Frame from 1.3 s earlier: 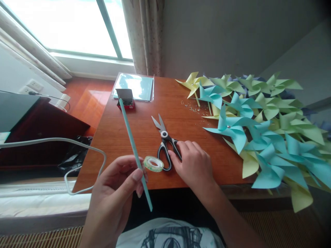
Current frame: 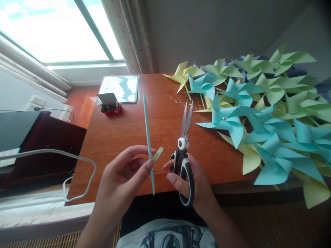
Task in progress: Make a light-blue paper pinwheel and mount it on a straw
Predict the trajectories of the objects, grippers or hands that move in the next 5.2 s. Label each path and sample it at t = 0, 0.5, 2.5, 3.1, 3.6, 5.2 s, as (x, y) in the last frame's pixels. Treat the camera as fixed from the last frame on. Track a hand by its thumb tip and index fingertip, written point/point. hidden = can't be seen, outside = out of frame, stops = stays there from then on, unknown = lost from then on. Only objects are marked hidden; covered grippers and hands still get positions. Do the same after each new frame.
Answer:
light-blue rolled paper straw: (149, 145) (160, 144) (146, 140) stops
black and white scissors: (183, 147) (199, 146) hidden (183, 194) (181, 193) (179, 194)
small roll of clear tape: (158, 154) (166, 158) (161, 154) (161, 152) (161, 153) (164, 156)
left hand: (155, 162)/(153, 154) (163, 165)/(161, 155) (157, 154)/(154, 150) (155, 152)/(153, 149) (156, 153)/(153, 149) (159, 157)/(156, 151)
right hand: (168, 175)/(171, 168) (175, 170)/(180, 153) unknown

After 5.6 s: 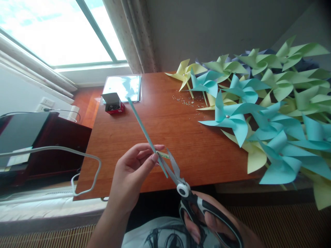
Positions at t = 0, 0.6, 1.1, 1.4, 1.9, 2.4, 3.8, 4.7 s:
light-blue rolled paper straw: (148, 137) (158, 145) (160, 149) (159, 147) (162, 153) (164, 157) (165, 152) (165, 150)
black and white scissors: (184, 192) (207, 155) (185, 148) (184, 147) (188, 146) (195, 147) (188, 151) (194, 149)
small roll of clear tape: (163, 155) (171, 161) (173, 159) (173, 157) (175, 157) stops
left hand: (159, 155)/(156, 150) (165, 155)/(163, 153) (168, 160)/(166, 156) (167, 160)/(163, 157) (169, 160)/(165, 159) (169, 159)/(166, 157) (171, 160)/(169, 151) (172, 160)/(172, 151)
right hand: (204, 221)/(188, 223) (184, 176)/(191, 163) (177, 165)/(181, 152) (178, 161)/(182, 150) (182, 163)/(185, 149) (181, 159)/(185, 149) (180, 164)/(184, 152) (178, 162)/(184, 151)

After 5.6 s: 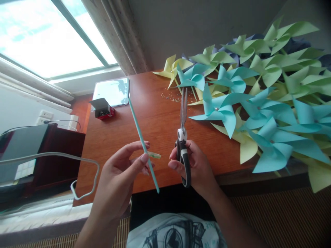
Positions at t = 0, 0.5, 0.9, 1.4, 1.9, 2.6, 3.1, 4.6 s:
light-blue rolled paper straw: (144, 145) (131, 139) (133, 141) (137, 141) (136, 140) (137, 146) (138, 146) (120, 137)
black and white scissors: (182, 137) (176, 149) (170, 160) (162, 175) (160, 174) (160, 173) (160, 174) (157, 145)
small roll of clear tape: (154, 155) (142, 149) (143, 150) (148, 154) (149, 152) (153, 149) (155, 147) (158, 149)
left hand: (151, 155)/(148, 146) (140, 148)/(135, 139) (142, 151)/(137, 139) (146, 155)/(141, 143) (144, 154)/(141, 144) (147, 153)/(141, 147) (148, 153)/(143, 149) (127, 144)/(126, 140)

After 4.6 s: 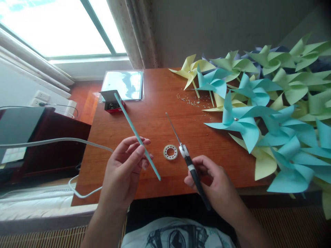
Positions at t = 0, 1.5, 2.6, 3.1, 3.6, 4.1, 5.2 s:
light-blue rolled paper straw: (138, 136) (134, 150) (149, 149) (149, 154) (143, 165) (137, 156) (122, 152)
black and white scissors: (185, 154) (191, 132) stops
small roll of clear tape: (171, 152) (171, 152) (169, 153) (158, 171) (153, 178) (150, 166) (142, 111)
left hand: (146, 146)/(143, 140) (142, 161)/(140, 155) (154, 160)/(153, 154) (154, 171)/(155, 165) (145, 172)/(148, 165) (141, 164)/(142, 154) (127, 162)/(128, 152)
right hand: (182, 176)/(187, 171) (197, 148)/(202, 143) (173, 159)/(170, 157) (160, 175)/(161, 172) (157, 187)/(155, 181) (157, 175)/(154, 174) (141, 114)/(145, 117)

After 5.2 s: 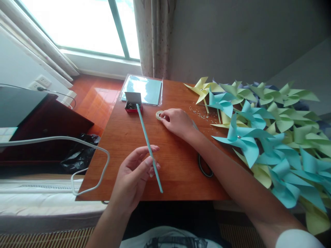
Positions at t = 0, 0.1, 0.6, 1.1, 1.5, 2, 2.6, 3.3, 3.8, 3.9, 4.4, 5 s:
light-blue rolled paper straw: (149, 148) (148, 147) (156, 146) (176, 152) (182, 155) (186, 158) (191, 155) (206, 164) (205, 164) (205, 164) (204, 168) (192, 162)
left hand: (154, 157)/(153, 149) (154, 156)/(153, 149) (162, 159)/(161, 150) (182, 171)/(183, 162) (188, 175)/(191, 166) (188, 175)/(194, 163) (196, 180)/(198, 162) (188, 176)/(190, 174) (182, 169)/(180, 159) (185, 169)/(182, 159) (198, 172)/(195, 167) (186, 164)/(183, 162)
right hand: (160, 118)/(161, 120) (160, 116)/(159, 118) (171, 152)/(170, 156) (183, 170)/(184, 175) (187, 175)/(188, 178) (188, 176)/(186, 177) (190, 177)/(190, 177) (216, 159)/(211, 156) (216, 161)/(212, 161) (216, 161)/(213, 162) (213, 164)/(212, 169) (205, 160)/(209, 150)

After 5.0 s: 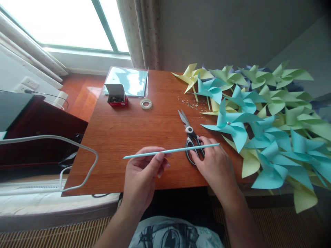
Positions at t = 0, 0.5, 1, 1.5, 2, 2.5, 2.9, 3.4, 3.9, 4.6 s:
light-blue rolled paper straw: (172, 151) (160, 136) (154, 135) (163, 140) (165, 139) (170, 134) (168, 136) (164, 136) (166, 142) (162, 137)
black and white scissors: (190, 132) (182, 143) (176, 163) (174, 161) (176, 160) (178, 154) (176, 155) (172, 155) (172, 155) (169, 152)
left hand: (165, 153)/(163, 152) (148, 143)/(149, 142) (150, 143)/(147, 138) (156, 148)/(154, 143) (158, 147)/(156, 143) (164, 165)/(167, 166) (165, 162)/(165, 135) (162, 149)/(166, 139) (165, 148)/(170, 146) (164, 141)/(168, 137)
right hand: (193, 150)/(197, 139) (195, 171)/(181, 155) (171, 187)/(177, 158) (169, 188)/(175, 158) (172, 184)/(175, 157) (175, 175)/(178, 155) (176, 174)/(179, 154) (183, 171)/(180, 152) (184, 168)/(178, 145) (181, 165)/(176, 144)

